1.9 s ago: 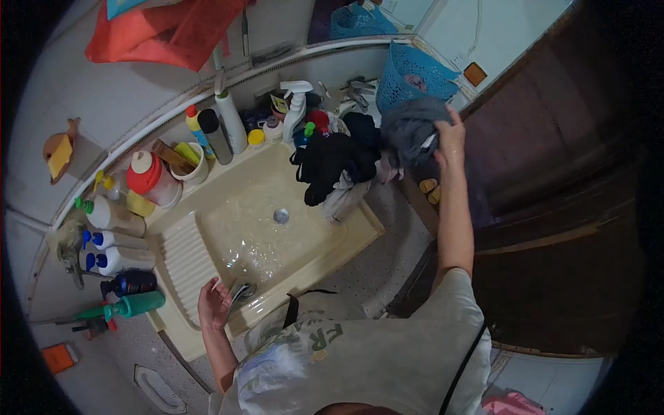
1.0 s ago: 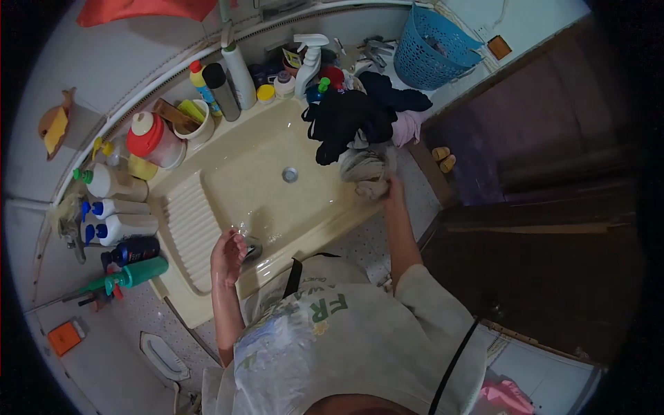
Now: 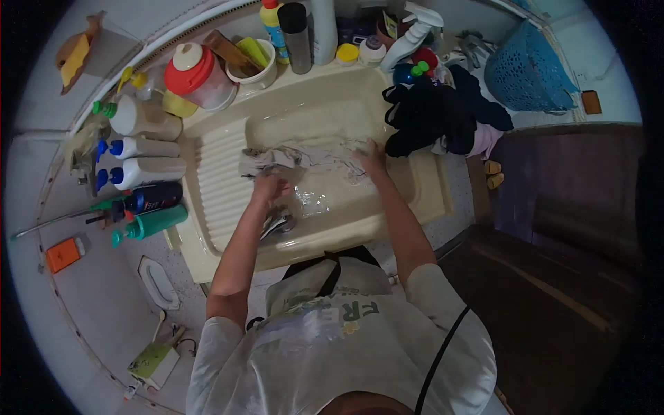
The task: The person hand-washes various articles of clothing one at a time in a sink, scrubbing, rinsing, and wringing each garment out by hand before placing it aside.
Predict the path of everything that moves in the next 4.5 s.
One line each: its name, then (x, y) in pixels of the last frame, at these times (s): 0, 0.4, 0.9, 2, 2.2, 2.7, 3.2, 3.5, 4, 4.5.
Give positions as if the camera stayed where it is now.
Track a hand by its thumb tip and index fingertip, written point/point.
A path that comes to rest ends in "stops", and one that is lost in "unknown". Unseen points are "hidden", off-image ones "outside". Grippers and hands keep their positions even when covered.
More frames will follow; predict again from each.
beige underwear with purple floral band: (309, 158) (300, 150) (279, 142) (229, 163) (222, 175) (217, 156) (222, 148) (219, 152) (214, 147) (213, 141)
left hand: (280, 172)/(280, 172) (307, 168)/(300, 161) (268, 159)/(276, 156) (233, 161)/(226, 156) (209, 172)/(213, 173) (215, 156)/(213, 156) (221, 165)/(218, 164) (216, 157)/(215, 164) (214, 153)/(211, 156) (214, 145)/(212, 151)
right hand: (357, 153)/(367, 139) (331, 158)/(336, 143) (270, 165)/(275, 163) (228, 131)/(231, 139) (219, 166)/(227, 164) (214, 155)/(218, 152) (217, 163)/(222, 160) (212, 152)/(218, 154) (213, 145)/(218, 147) (213, 139)/(218, 141)

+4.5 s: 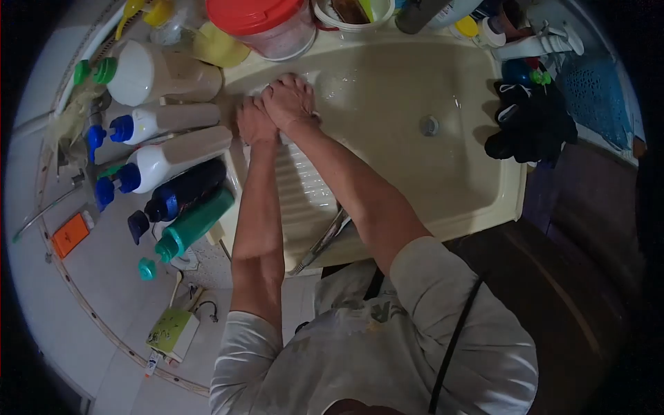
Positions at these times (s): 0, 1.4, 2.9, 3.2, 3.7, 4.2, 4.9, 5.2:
beige underwear with purple floral band: (276, 106) (383, 116) (604, 238) (548, 248) (456, 198) (399, 173) (607, 186) (474, 188)
left hand: (271, 108)/(265, 114) (366, 106)/(372, 100) unknown
right hand: (273, 100)/(277, 102) (390, 116)/(390, 107) unknown

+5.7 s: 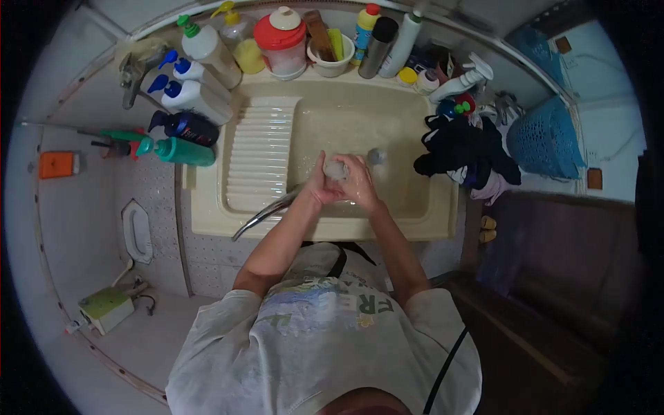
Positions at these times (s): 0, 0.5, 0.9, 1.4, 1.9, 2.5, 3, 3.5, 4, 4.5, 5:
beige underwear with purple floral band: (335, 169) (368, 158) (379, 144) (369, 137) (372, 136) (372, 160) (363, 170) (360, 155) (426, 229) (532, 201) (554, 137)
left hand: (331, 156)/(354, 170) (340, 138)/(377, 127) (367, 151)/(375, 158) (363, 151)/(347, 143) (320, 125)/(339, 124) (394, 191)/(394, 185) (368, 203)/(368, 201) (328, 128)/(347, 130) (303, 156)/(309, 158) (323, 157)/(328, 159) (308, 164)/(313, 166)
right hand: (341, 173)/(338, 156) (386, 147)/(377, 127) (369, 99)/(371, 98) (361, 107)/(366, 108) (408, 114)/(409, 122) (363, 137)/(369, 141) (339, 147)/(348, 146) (403, 164)/(402, 154) (431, 254)/(435, 242) (581, 219)/(573, 221) (487, 157)/(496, 139)

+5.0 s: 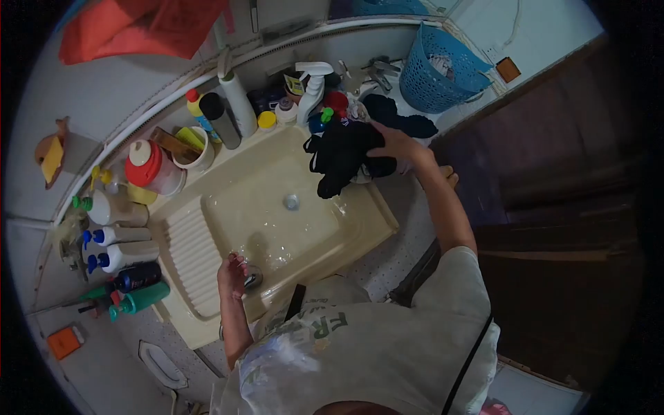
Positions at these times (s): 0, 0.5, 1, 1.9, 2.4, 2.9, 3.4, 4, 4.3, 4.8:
black garment with purple lettered band: (350, 145) (349, 189) (393, 250) (240, 276) (368, 253) (460, 270) (361, 218) (377, 207) (406, 153) (464, 77)
plain black garment: (332, 183) (338, 176) (344, 170) (353, 169) (353, 169) (364, 159) (258, 239) (197, 267) (193, 274) (207, 278)
left hand: (230, 255)/(235, 254) (258, 247)/(263, 246) (338, 190)/(326, 169) (289, 244)/(291, 225) (352, 273)/(363, 252) (344, 180)/(338, 163) (237, 255)/(246, 251) (180, 286)/(198, 283) (175, 292)/(195, 288) (188, 297)/(203, 291)
right hand: (375, 143)/(375, 119) (380, 182)/(378, 178) (428, 249)/(427, 243) (270, 258)/(248, 248) (405, 264)/(404, 243) (491, 278)/(475, 252) (382, 218)/(384, 205) (399, 196)/(397, 185) (440, 150)/(441, 132) (521, 94)/(521, 74)

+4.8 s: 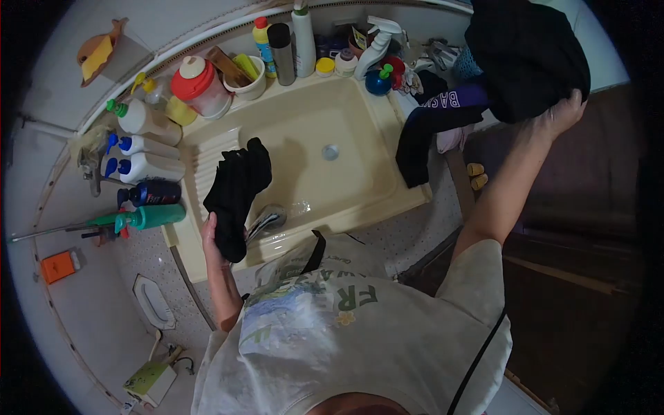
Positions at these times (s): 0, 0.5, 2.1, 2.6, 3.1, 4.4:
black garment with purple lettered band: (522, 62) (388, 150) (368, 150) stops
plain black garment: (237, 194) (231, 191) (265, 146) (279, 154) (255, 163) (240, 169)
left hand: (209, 213)/(227, 212) (209, 206)/(225, 204) (245, 137)/(260, 138) (254, 149)/(261, 152) (236, 160)/(250, 161) (220, 158)/(212, 153)
right hand: (569, 84)/(570, 69) (412, 155)/(424, 137) (262, 152)/(258, 150) (287, 125)/(296, 117) (252, 140)/(245, 140) (269, 160)/(273, 152)

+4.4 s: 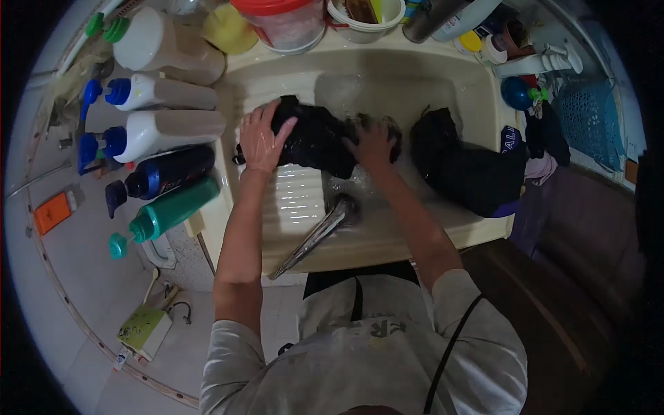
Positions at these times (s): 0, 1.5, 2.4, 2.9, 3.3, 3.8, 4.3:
plain black garment: (314, 140) (274, 150) (371, 126) (387, 145) (382, 140) (390, 137) (391, 132)
left hand: (288, 119)/(273, 106) (296, 176)/(260, 156) (384, 168)/(387, 139) (360, 96)/(363, 99) (350, 106)/(363, 109) (343, 98)/(335, 96) (323, 104)/(329, 113)
right hand: (351, 130)/(358, 121) (251, 108)/(259, 98) (412, 93)/(407, 94) (390, 101)/(391, 91) (395, 91)/(397, 97) (411, 98)/(414, 92) (432, 90)/(433, 92)

